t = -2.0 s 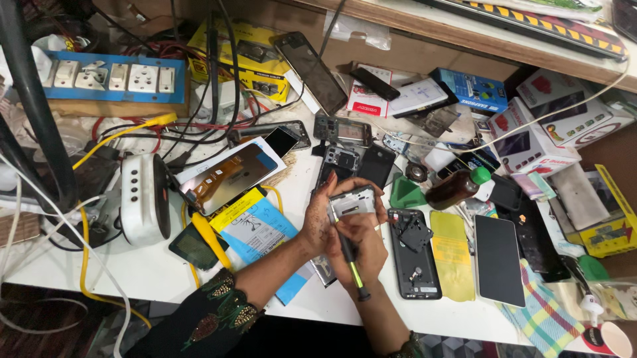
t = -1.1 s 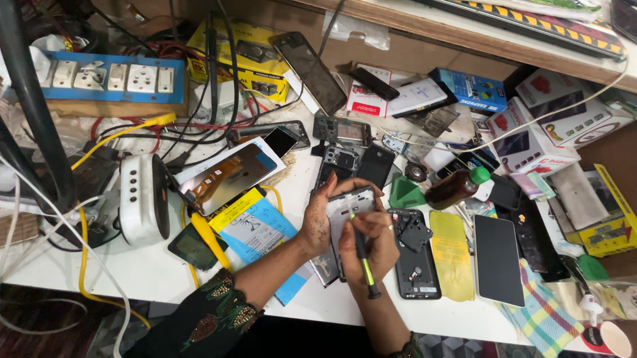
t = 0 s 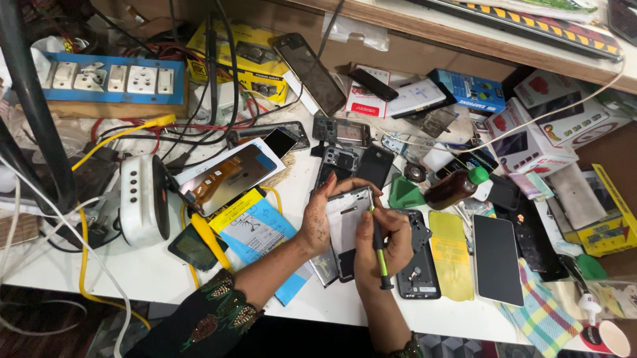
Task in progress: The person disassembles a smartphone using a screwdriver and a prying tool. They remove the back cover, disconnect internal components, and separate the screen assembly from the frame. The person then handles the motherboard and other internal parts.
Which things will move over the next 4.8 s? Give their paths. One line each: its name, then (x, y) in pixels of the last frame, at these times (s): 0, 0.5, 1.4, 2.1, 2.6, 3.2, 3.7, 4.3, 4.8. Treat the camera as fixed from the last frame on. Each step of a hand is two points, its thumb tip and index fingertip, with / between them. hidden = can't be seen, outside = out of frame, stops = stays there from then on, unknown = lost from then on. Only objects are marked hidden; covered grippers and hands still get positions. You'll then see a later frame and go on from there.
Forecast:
white smartphone frame with circuit board: (352, 231) (352, 231) (340, 215) (336, 206) (329, 198) (314, 186) (314, 186) (317, 188) (325, 195)
black and green screwdriver: (379, 248) (378, 249) (410, 249) (395, 236) (394, 232) (378, 288) (372, 283) (365, 276) (361, 266)
left hand: (328, 171)/(372, 190) (327, 171)/(371, 190) (302, 152)/(352, 167) (291, 148)/(342, 158) (279, 145)/(329, 150) (254, 149)/(299, 144) (254, 148)/(299, 143) (260, 148)/(306, 143) (274, 145)/(322, 148)
right hand: (364, 216)/(374, 217) (368, 215)/(377, 221) (403, 214)/(407, 217) (374, 206)/(387, 209) (390, 203)/(394, 203) (386, 272)/(370, 251) (381, 270)/(370, 242) (354, 275)/(358, 268) (355, 275)/(361, 266)

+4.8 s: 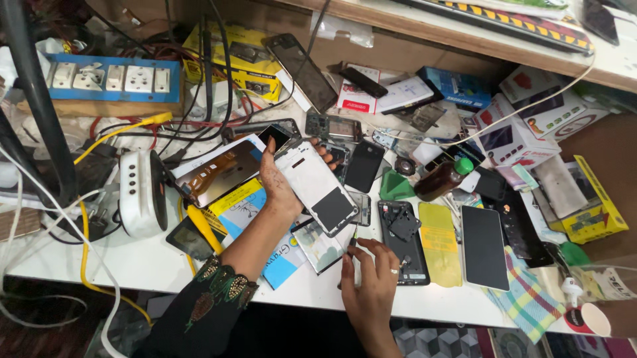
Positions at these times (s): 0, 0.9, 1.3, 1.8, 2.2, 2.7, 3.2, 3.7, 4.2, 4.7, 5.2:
white smartphone frame with circuit board: (317, 187) (318, 190) (317, 190) (321, 192) (326, 196) (380, 190) (385, 190) (391, 212) (379, 217) (370, 196) (372, 191)
left hand: (268, 139)/(314, 142) (272, 141)/(317, 144) (272, 140)/(316, 144) (276, 141)/(322, 146) (273, 139)/(333, 151) (298, 139)/(345, 153) (337, 181)/(341, 157) (370, 228)/(401, 203) (366, 240)/(387, 187) (367, 222)/(368, 166) (367, 218)/(362, 161)
right hand: (346, 259)/(351, 251) (346, 260)/(352, 252) (347, 261)/(355, 250) (323, 249)/(360, 204) (324, 242)/(356, 200) (428, 215)/(377, 201) (431, 210)/(384, 201) (436, 211)/(397, 216) (433, 189)/(385, 210) (425, 214)/(418, 202) (410, 211)/(416, 194)

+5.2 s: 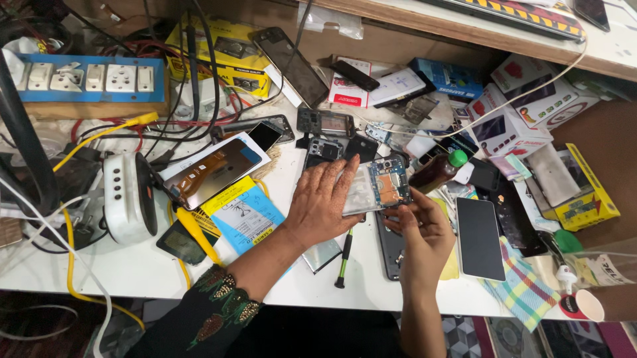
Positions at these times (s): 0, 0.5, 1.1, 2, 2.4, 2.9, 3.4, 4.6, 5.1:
white smartphone frame with circuit board: (364, 188) (364, 188) (363, 184) (343, 165) (345, 168) (345, 165) (309, 142) (305, 151) (305, 150)
black and green screwdriver: (345, 255) (345, 255) (345, 255) (345, 255) (345, 255) (345, 255) (345, 255) (345, 255) (367, 258)
left hand: (360, 216)/(353, 157) (360, 215)/(355, 159) (359, 212)/(350, 152) (356, 188)/(327, 139) (356, 191)/(330, 139) (357, 191)/(330, 139) (321, 148)/(303, 118) (277, 133)/(313, 134) (278, 133)/(314, 133)
right hand: (404, 207)/(409, 189) (410, 199)/(408, 192) (428, 215)/(426, 202) (358, 236)/(360, 232) (356, 236)/(358, 233) (355, 238)/(357, 234) (356, 260)/(357, 258) (327, 294)/(330, 271) (360, 277)/(363, 267)

